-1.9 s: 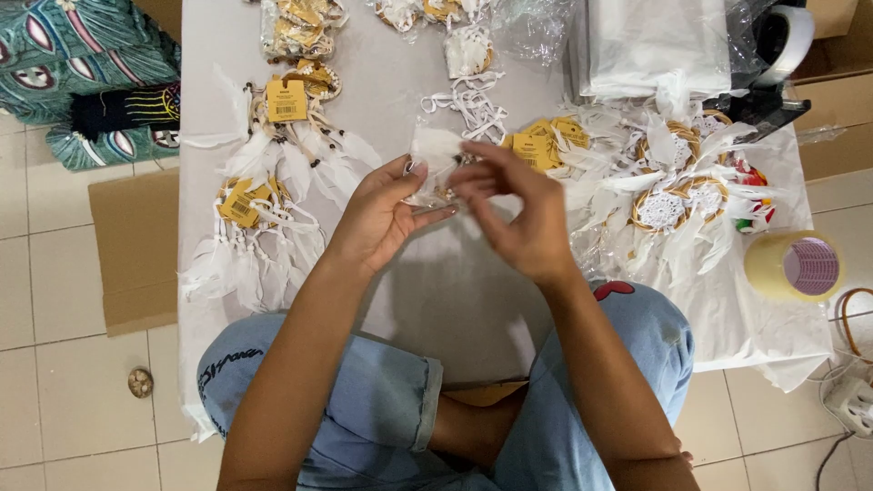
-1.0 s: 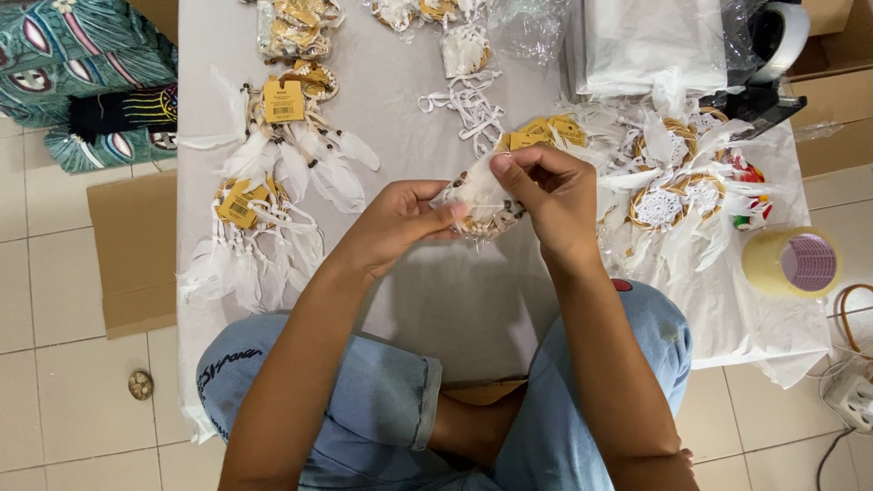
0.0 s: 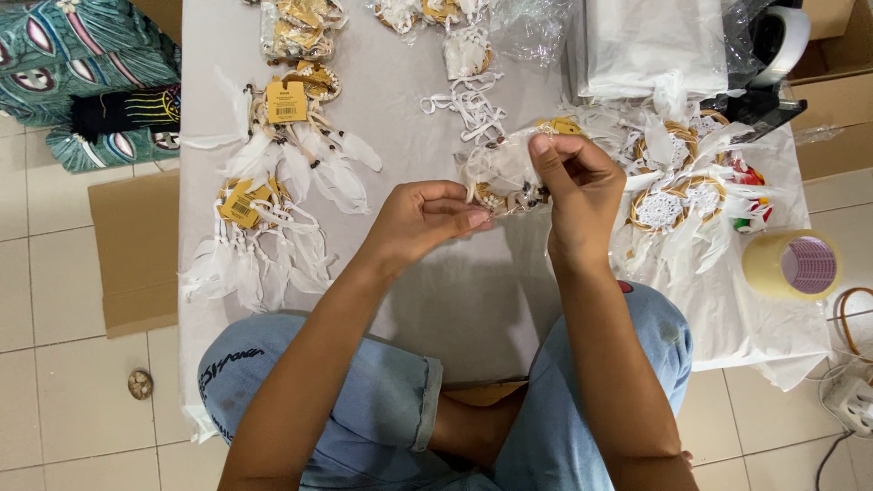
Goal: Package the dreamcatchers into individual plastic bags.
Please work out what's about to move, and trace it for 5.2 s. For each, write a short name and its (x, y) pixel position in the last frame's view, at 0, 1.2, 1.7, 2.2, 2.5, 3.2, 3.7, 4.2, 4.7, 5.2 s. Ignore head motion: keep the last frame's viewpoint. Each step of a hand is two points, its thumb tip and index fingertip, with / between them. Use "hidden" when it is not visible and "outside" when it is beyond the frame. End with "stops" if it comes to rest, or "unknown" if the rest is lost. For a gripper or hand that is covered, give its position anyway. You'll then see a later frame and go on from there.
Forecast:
bagged white feather dreamcatcher: (505, 177) (485, 184) (466, 183) (467, 187) (470, 174) (413, 174) (431, 184) (440, 171) (273, 27) (302, 21)
left hand: (488, 223)/(480, 203) (433, 161)/(438, 167) (411, 148)/(425, 158) (422, 156)/(425, 163) (412, 146)/(427, 161) (384, 138)/(413, 138) (414, 146)/(438, 145) (424, 153)/(433, 152) (271, 5)/(271, 4) (351, 37)/outside
right hand: (532, 137)/(537, 146) (509, 147)/(512, 155) (498, 155)/(501, 157) (495, 155)/(497, 163) (482, 163)/(488, 160) (425, 234)/(432, 241) (452, 186)/(476, 154) (472, 170)/(486, 149) (477, 169)/(478, 141) (473, 157)/(472, 134)

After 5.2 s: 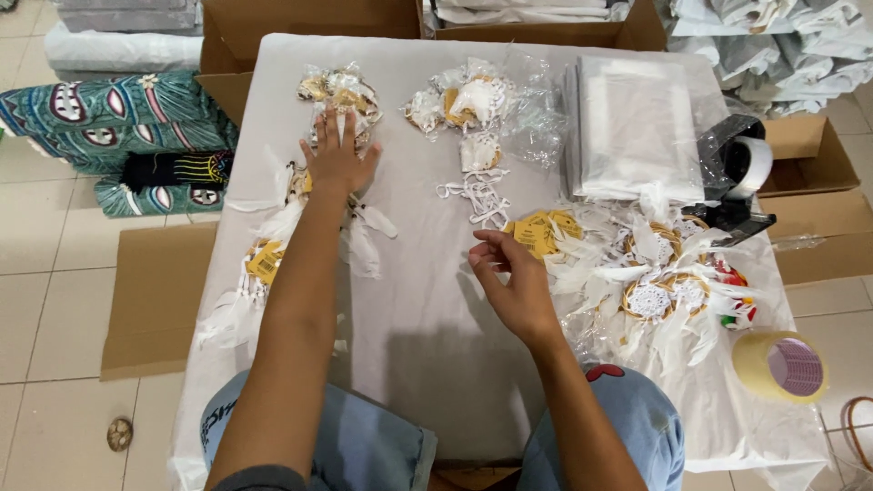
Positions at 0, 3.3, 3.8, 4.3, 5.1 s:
small clear plastic bag: (584, 331) (584, 331) (584, 331) (567, 370) (446, 334)
right hand: (475, 257)/(475, 235) (626, 300)/(621, 287) (588, 333)/(587, 332) (563, 332)/(573, 370) (483, 293)/(466, 306)

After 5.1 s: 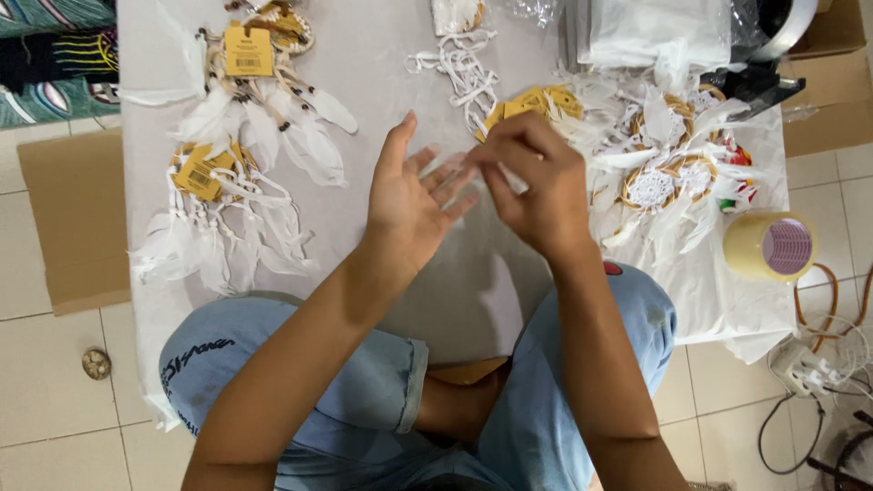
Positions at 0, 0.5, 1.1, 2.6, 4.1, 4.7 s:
small clear plastic bag: (457, 177) (416, 136) (411, 127) (442, 139) (519, 49) (509, 43)
left hand: (412, 112)/(436, 146) (349, 66)/(404, 93) (351, 95)/(387, 80) (432, 99)/(441, 90) (448, 141)/(471, 75) (468, 130)/(473, 105)
right hand: (486, 148)/(468, 162) (456, 163)/(445, 173) (444, 170)/(426, 167) (440, 173)/(424, 145) (528, 113)/(522, 97) (509, 125)/(504, 114)

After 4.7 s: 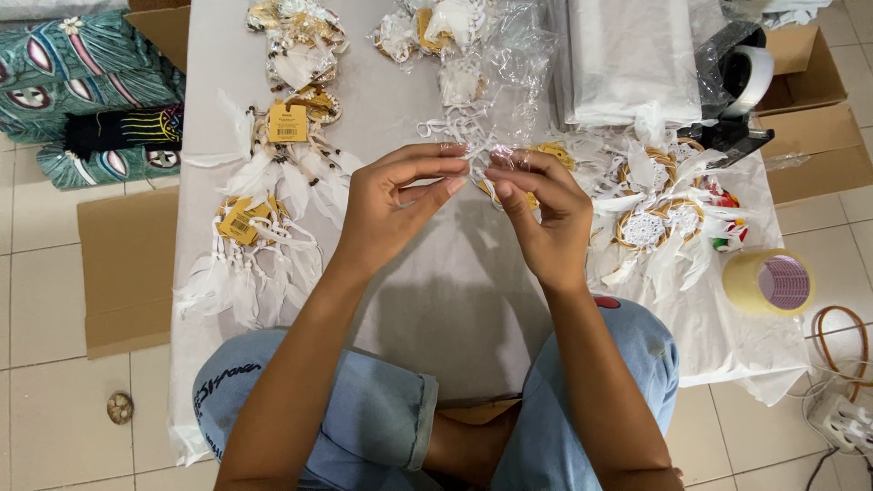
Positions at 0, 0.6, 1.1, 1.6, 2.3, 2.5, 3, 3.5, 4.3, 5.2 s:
small clear plastic bag: (494, 109) (497, 109) (467, 130) (488, 113) (478, 124) (466, 135) (446, 169) (430, 231) stops
dark-beaded feather dreamcatcher with yellow tag: (288, 140) (288, 140) (288, 140) (288, 140) (288, 140) (288, 140) (288, 140) (288, 140) (278, 115) (492, 171)
left hand: (461, 184)/(465, 162) (463, 175)/(463, 151) (484, 184)/(459, 139) (458, 161)/(470, 151) (444, 159)/(464, 153) (444, 158)/(454, 150) (424, 183)/(401, 127) (332, 157)/(318, 134) (285, 128)/(286, 121) (457, 164)/(459, 152)
right hand: (500, 179)/(494, 169) (493, 179)/(505, 165) (486, 181)/(512, 157) (499, 175)/(513, 171) (499, 166)/(506, 173) (483, 177)/(498, 165) (479, 192)/(483, 171) (470, 229)/(475, 208) (460, 244)/(464, 222) (516, 163)/(501, 164)

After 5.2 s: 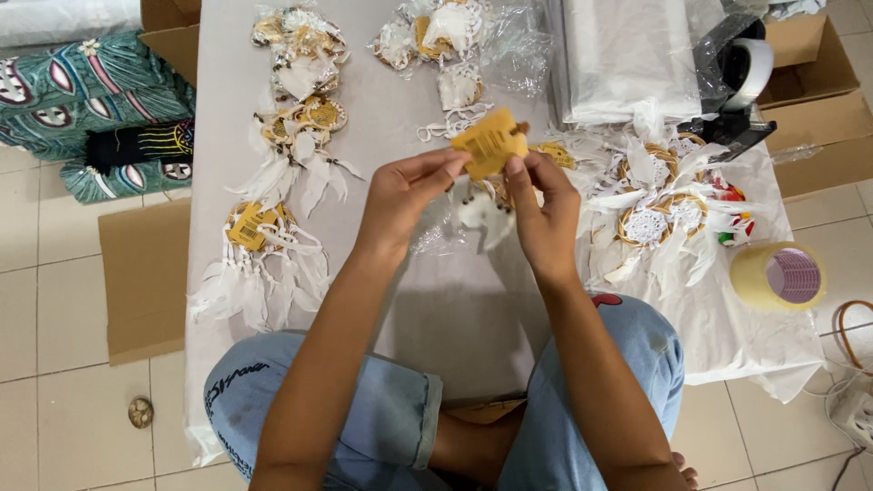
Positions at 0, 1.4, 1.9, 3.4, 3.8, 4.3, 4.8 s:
dark-beaded feather dreamcatcher with yellow tag: (487, 166) (516, 207) (510, 222) (505, 221) (491, 209) (515, 185) (489, 169)
left hand: (459, 164)/(461, 152) (476, 204)/(480, 181) (490, 200)/(494, 179) (487, 208)/(493, 186) (483, 196)/(481, 168) (460, 194)/(460, 179) (440, 136)/(501, 173)
right hand: (518, 161)/(504, 163) (518, 161)/(505, 174) (493, 172)/(495, 167) (530, 153)/(530, 150) (488, 190)/(489, 174) (531, 155)/(537, 144) (507, 170)/(511, 156)

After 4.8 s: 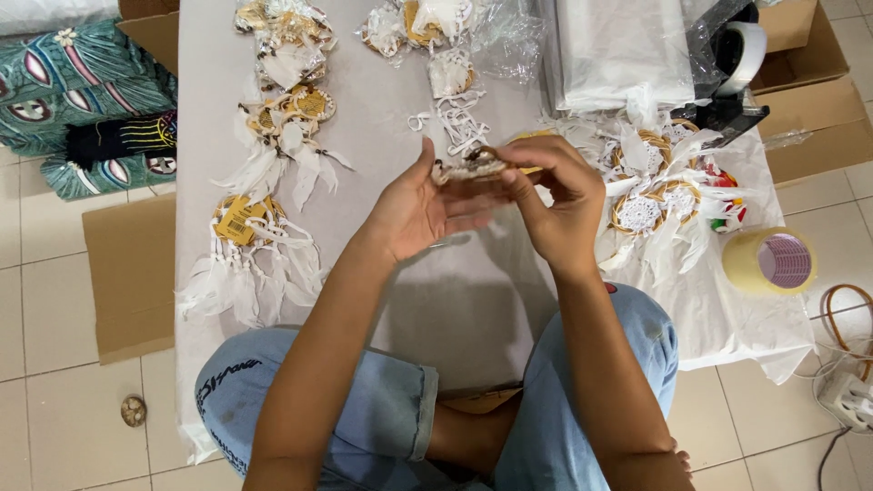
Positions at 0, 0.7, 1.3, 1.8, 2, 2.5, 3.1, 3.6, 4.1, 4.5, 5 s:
dark-beaded feather dreamcatcher with yellow tag: (473, 169) (430, 193) (446, 193) (462, 182) (476, 178) (500, 182) (495, 186) (495, 188) (492, 186) (492, 188) (483, 196)
left hand: (427, 130)/(491, 167) (410, 139)/(438, 138) (415, 134)/(457, 149) (441, 150)/(466, 160) (451, 161)/(463, 161) (406, 127)/(403, 91) (458, 174)/(459, 167) (464, 209)/(481, 185) (478, 211)/(481, 201) (475, 211)/(478, 195) (483, 190)/(489, 178)
right hand: (496, 165)/(500, 150) (461, 208)/(458, 201) (475, 192)/(475, 177) (499, 174)/(501, 164) (515, 163)/(519, 155) (533, 148)/(535, 147) (533, 149)/(535, 143) (533, 148)/(534, 142) (526, 152)/(528, 146) (523, 154)/(523, 150) (502, 164)/(506, 155)

